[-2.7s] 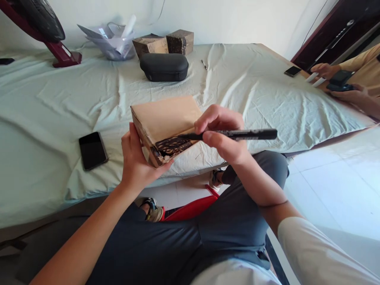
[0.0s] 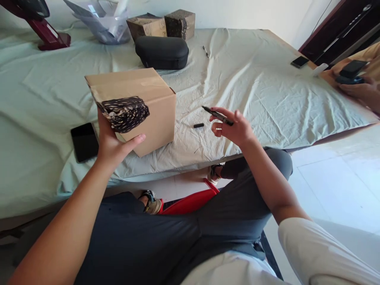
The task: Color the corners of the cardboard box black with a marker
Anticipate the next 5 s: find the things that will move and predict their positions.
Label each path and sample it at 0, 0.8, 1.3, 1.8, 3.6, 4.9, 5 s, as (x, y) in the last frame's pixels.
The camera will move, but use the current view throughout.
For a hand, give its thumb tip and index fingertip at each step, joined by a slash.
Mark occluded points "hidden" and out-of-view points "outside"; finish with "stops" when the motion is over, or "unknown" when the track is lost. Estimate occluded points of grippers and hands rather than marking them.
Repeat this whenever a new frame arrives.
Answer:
brown cardboard box with a blackened corner: (134, 109) (140, 112) (141, 112) (141, 112) (159, 108) stops
black marker pen: (218, 116) (215, 126) (203, 126) (199, 119) (211, 125) stops
small black marker cap: (198, 125) (198, 125) (191, 124) (193, 116) (201, 120) stops
black smartphone: (85, 142) (85, 142) (85, 142) (85, 142) hidden (120, 134) (120, 135)
left hand: (147, 138)/(119, 108) (150, 140)/(137, 120) (150, 140)/(142, 127) (150, 140)/(140, 125) unknown
right hand: (226, 111)/(214, 114) (221, 131)/(212, 126) (199, 129)/(198, 122) (195, 120)/(194, 120) (176, 146)/(190, 107) stops

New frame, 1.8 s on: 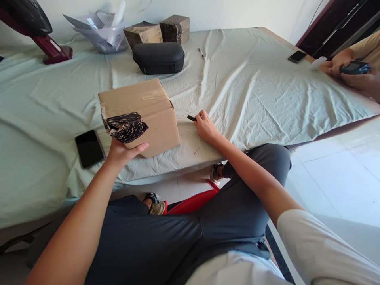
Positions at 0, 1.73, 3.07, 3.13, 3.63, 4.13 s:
brown cardboard box with a blackened corner: (140, 117) (157, 112) stops
black marker pen: (197, 120) (210, 125) stops
small black marker cap: (191, 118) (199, 121) stops
black smartphone: (90, 148) hidden (120, 140) (121, 140) (108, 135) (106, 143)
right hand: (194, 121)/(193, 121) (175, 148)/(188, 109) (176, 149)/(187, 110) stops

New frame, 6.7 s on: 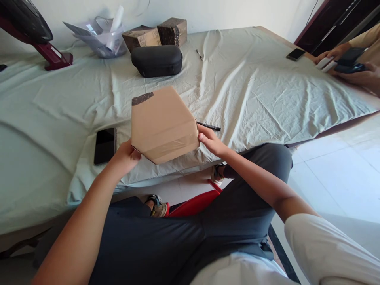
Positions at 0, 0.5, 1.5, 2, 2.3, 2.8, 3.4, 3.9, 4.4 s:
brown cardboard box with a blackened corner: (163, 125) (176, 115) (186, 115) (173, 128) (165, 141) (166, 135) (155, 133) (158, 132) (164, 130)
black marker pen: (209, 127) (209, 127) (209, 127) (209, 127) (209, 127) (209, 127) (200, 123) (210, 128) (238, 66)
right hand: (198, 134)/(184, 121) (192, 150)/(186, 125) (203, 142)/(194, 114) (194, 153)/(194, 113) (191, 156)/(187, 118) (193, 156)/(182, 127) (196, 124)/(196, 123) (198, 128)/(203, 124) (215, 89)/(210, 80)

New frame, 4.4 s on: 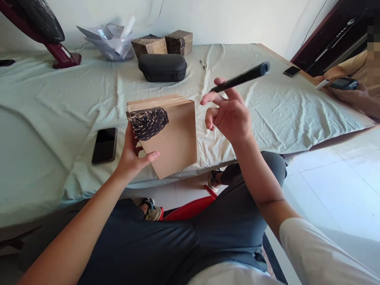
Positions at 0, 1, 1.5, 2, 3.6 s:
brown cardboard box with a blackened corner: (165, 133) (180, 142) (180, 143) (150, 117) hidden
black marker pen: (239, 80) (214, 135) (212, 136) (219, 114) (202, 129)
left hand: (159, 155)/(140, 124) (172, 153)/(159, 124) (171, 152)/(159, 126) (154, 147)/(132, 119) unknown
right hand: (217, 99)/(213, 90) (195, 123)/(186, 124) (189, 129)/(186, 127) (209, 110)/(209, 104) (190, 129)/(191, 125)

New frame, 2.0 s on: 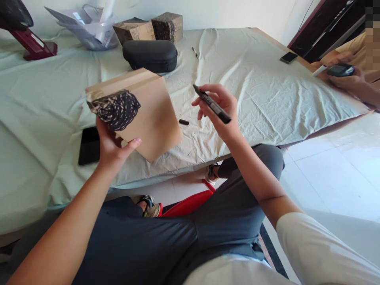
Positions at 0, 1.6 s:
black marker pen: (211, 104) (196, 122)
right hand: (200, 100)/(201, 94) (184, 123)/(185, 119)

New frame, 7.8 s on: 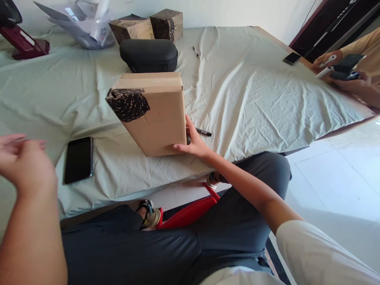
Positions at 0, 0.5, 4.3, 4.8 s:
brown cardboard box with a blackened corner: hidden (152, 129) (167, 138) (161, 145)

